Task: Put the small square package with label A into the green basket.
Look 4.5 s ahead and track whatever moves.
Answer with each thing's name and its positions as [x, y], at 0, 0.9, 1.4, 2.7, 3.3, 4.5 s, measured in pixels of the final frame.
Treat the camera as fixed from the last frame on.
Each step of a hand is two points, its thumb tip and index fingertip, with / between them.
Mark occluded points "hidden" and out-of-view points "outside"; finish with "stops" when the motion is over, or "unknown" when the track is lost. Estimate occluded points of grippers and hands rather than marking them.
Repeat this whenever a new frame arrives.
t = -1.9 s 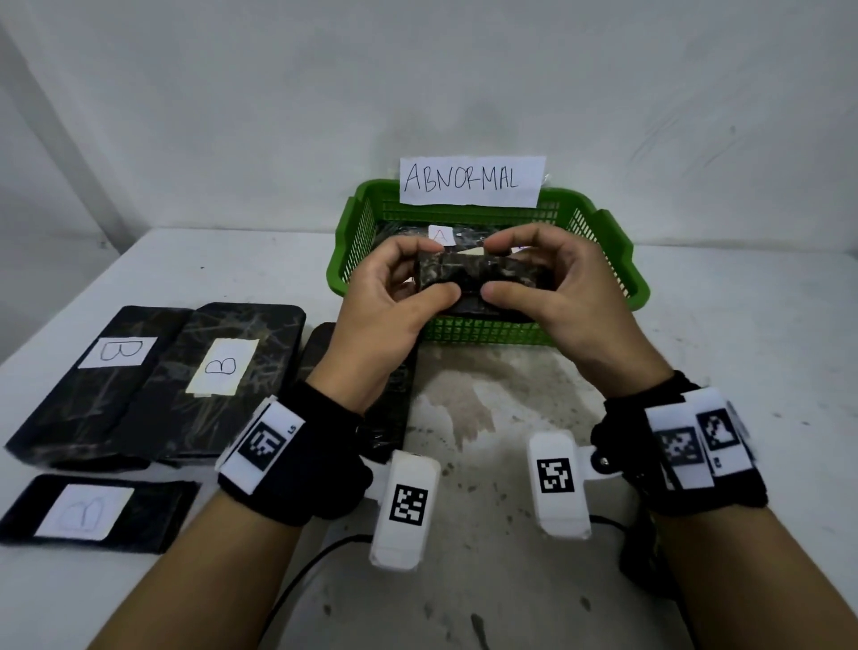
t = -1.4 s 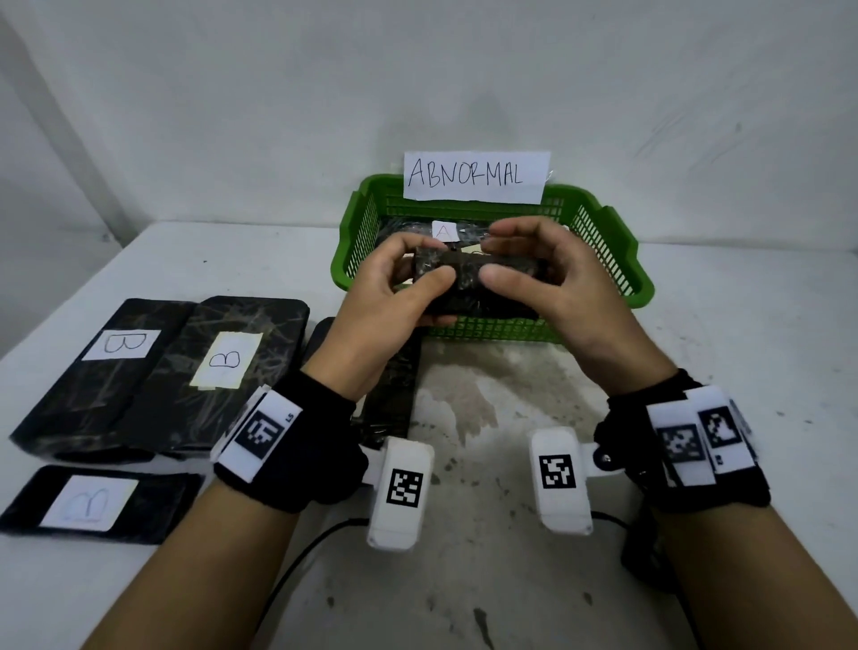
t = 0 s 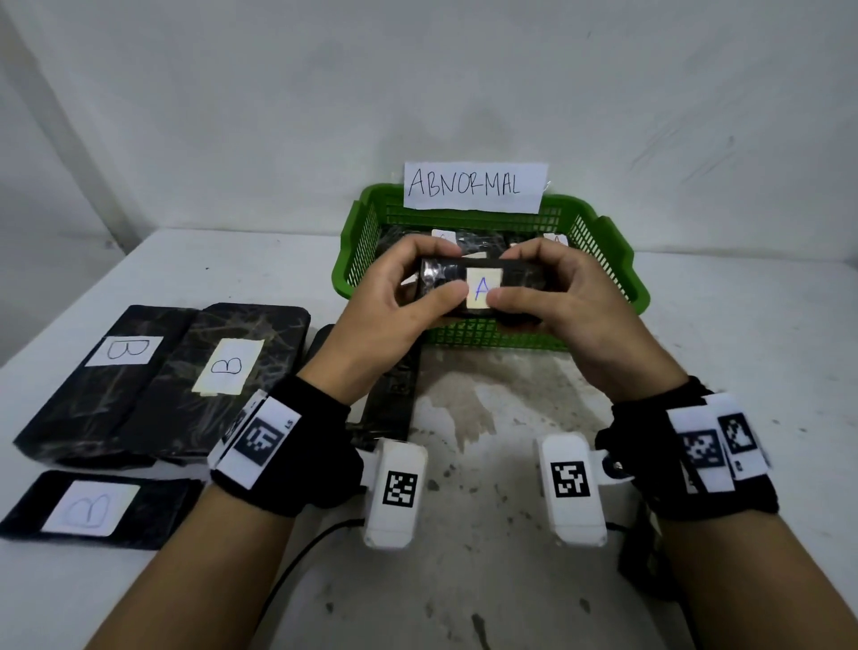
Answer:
small black package with label A: [483, 288] [497, 270] [514, 275] [516, 267] [500, 284] [468, 302]
left hand: [464, 291]/[460, 256] [503, 301]/[490, 236] [473, 298]/[503, 245] [511, 317]/[487, 264] [471, 322]/[484, 273] [469, 275]/[442, 238]
right hand: [484, 296]/[497, 269] [501, 286]/[500, 241] [510, 288]/[524, 228] [510, 274]/[510, 236] [518, 276]/[531, 277] [468, 308]/[469, 258]

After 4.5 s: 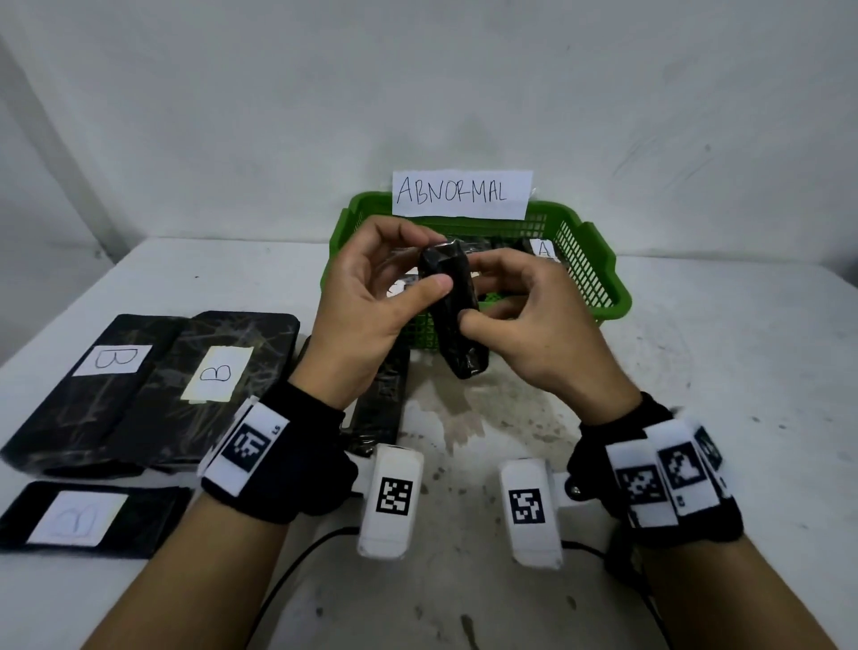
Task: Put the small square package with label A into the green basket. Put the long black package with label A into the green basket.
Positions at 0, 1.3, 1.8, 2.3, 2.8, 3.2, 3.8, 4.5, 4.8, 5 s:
small black package with label A: [453, 307] [461, 274] [501, 255] [484, 294] [508, 258] stops
long black package with label A: [625, 556] [625, 556] [625, 556] [625, 556] [625, 556] [705, 524] [608, 410] [518, 293] [471, 264] [476, 282]
left hand: [452, 280]/[426, 245] [431, 250]/[442, 239] [408, 234]/[430, 226] [414, 240]/[435, 251] [513, 236]/[531, 256] [681, 533]/[642, 464] [534, 378]/[517, 341] [477, 257]/[467, 259] [433, 253]/[430, 246] [441, 272]/[437, 259]
right hand: [453, 312]/[454, 263] [477, 307]/[480, 254] [501, 251]/[513, 231] [462, 297]/[467, 275] [532, 238]/[546, 253] [659, 452]/[649, 410] [581, 383]/[598, 369] [510, 291]/[539, 273] [500, 245]/[503, 268] [491, 264]/[508, 282]

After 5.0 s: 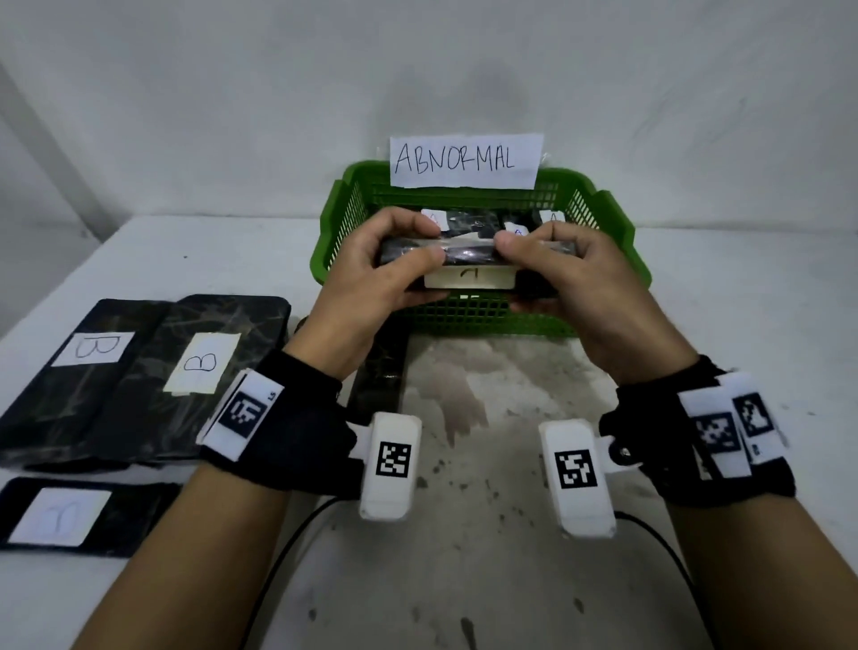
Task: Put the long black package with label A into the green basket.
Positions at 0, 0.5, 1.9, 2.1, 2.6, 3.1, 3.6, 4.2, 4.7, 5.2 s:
long black package with label A: [473, 264] [485, 267] [493, 267] [481, 258] [491, 264] [485, 257] [490, 268] [518, 249] [516, 267] [489, 248]
left hand: [439, 249]/[434, 236] [460, 271]/[447, 244] [452, 249]/[448, 260] [463, 257]/[456, 246] [462, 293]/[438, 242] [445, 261]/[435, 242] [458, 267]/[440, 242] [541, 282]/[505, 227] [526, 288]/[495, 253] [492, 241]/[490, 248]
right hand: [494, 240]/[514, 259] [495, 275]/[525, 257] [501, 263]/[525, 205] [516, 241]/[528, 210] [491, 292]/[528, 230] [493, 264]/[513, 216] [500, 268]/[515, 248] [537, 235]/[515, 211] [505, 256]/[498, 233] [514, 247]/[515, 234]

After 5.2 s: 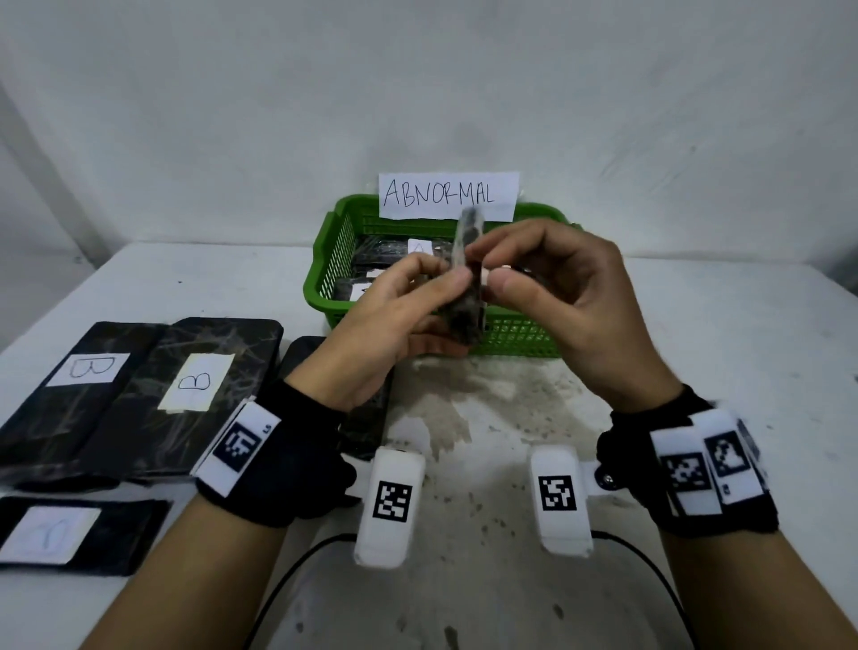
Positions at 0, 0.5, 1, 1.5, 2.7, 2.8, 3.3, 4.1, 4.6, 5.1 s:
long black package with label A: [466, 275] [497, 266] [480, 236] [463, 278] [508, 271] [506, 276] [489, 253] [484, 266] [535, 210] [519, 274]
left hand: [471, 269]/[470, 275] [495, 333]/[469, 279] [452, 292]/[453, 236] [440, 289]/[441, 249] [492, 346]/[485, 299] [496, 349]/[488, 306] [498, 319]/[492, 260] [463, 320]/[467, 266] [459, 232]/[467, 222] [463, 280]/[472, 285]
right hand: [490, 274]/[490, 263] [485, 288]/[509, 227] [527, 219]/[513, 178] [470, 282]/[473, 254] [495, 271]/[521, 235] [491, 277]/[520, 239] [487, 293]/[481, 234] [497, 252]/[477, 234] [519, 177]/[543, 153] [491, 261]/[503, 225]

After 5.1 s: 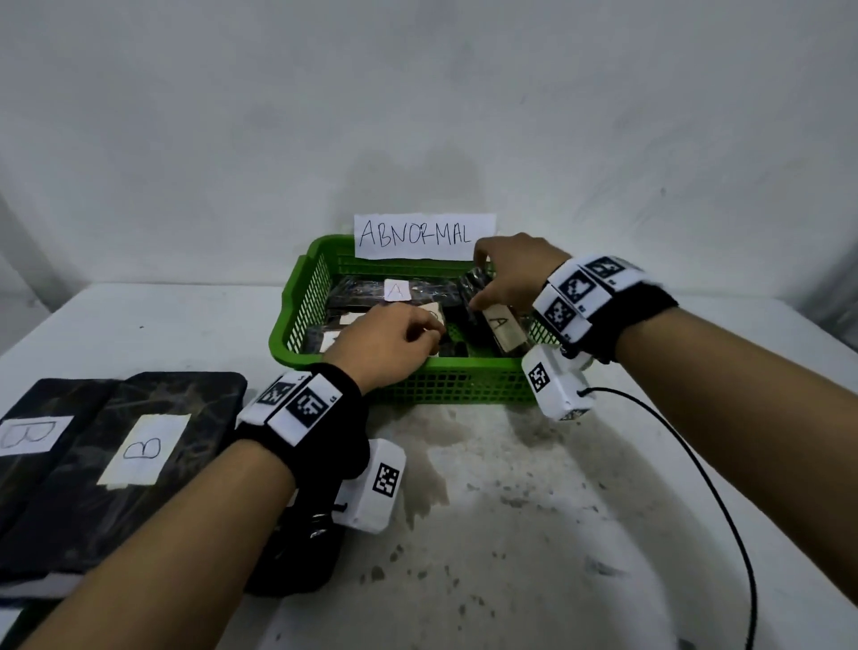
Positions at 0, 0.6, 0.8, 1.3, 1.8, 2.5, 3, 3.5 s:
long black package with label A: [496, 319] [489, 335] [487, 338] [490, 347] [481, 345] stops
left hand: [439, 329]/[448, 332] [442, 332]/[436, 349] [441, 332]/[444, 338] [442, 333]/[424, 360] [445, 333]/[417, 366] [438, 322]/[438, 333] [408, 309]/[412, 324] [425, 301]/[419, 315]
right hand: [467, 306]/[479, 268] [482, 329]/[482, 306] [480, 336]/[503, 321] [479, 324]/[469, 340] [447, 326]/[468, 341] [451, 269]/[468, 302] [474, 287]/[480, 314] [491, 302]/[493, 336]

